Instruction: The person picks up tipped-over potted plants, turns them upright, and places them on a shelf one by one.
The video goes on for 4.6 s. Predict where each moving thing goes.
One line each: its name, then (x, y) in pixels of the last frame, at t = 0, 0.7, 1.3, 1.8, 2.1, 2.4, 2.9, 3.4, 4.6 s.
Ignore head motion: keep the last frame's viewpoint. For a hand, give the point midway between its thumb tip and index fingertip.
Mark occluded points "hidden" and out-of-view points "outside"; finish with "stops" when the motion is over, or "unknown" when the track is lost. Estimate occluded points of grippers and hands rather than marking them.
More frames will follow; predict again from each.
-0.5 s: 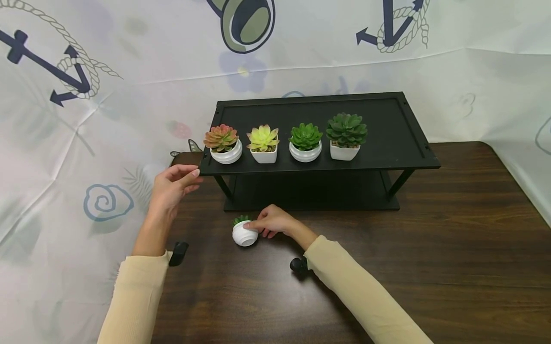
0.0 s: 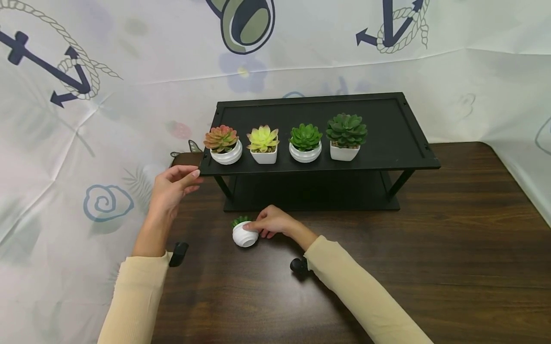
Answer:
green succulent in round white pot: (244, 232) (246, 235) (246, 238) (236, 234) (235, 234) (235, 234) (241, 236) (252, 236) (256, 244)
right hand: (244, 228) (244, 232) (252, 233) (242, 229) (236, 229) (232, 231) (238, 232) (251, 235) (256, 242)

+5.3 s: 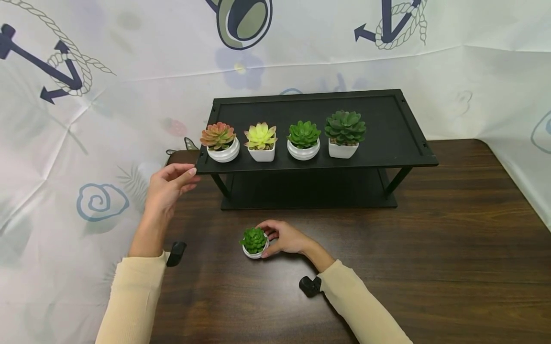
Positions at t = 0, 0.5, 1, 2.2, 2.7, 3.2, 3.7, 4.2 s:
green succulent in round white pot: (254, 243) (256, 243) (262, 235) (352, 177) (391, 148) (385, 136) stops
right hand: (252, 242) (254, 242) (261, 234) (349, 181) (387, 154) (382, 141) (381, 140) (391, 141)

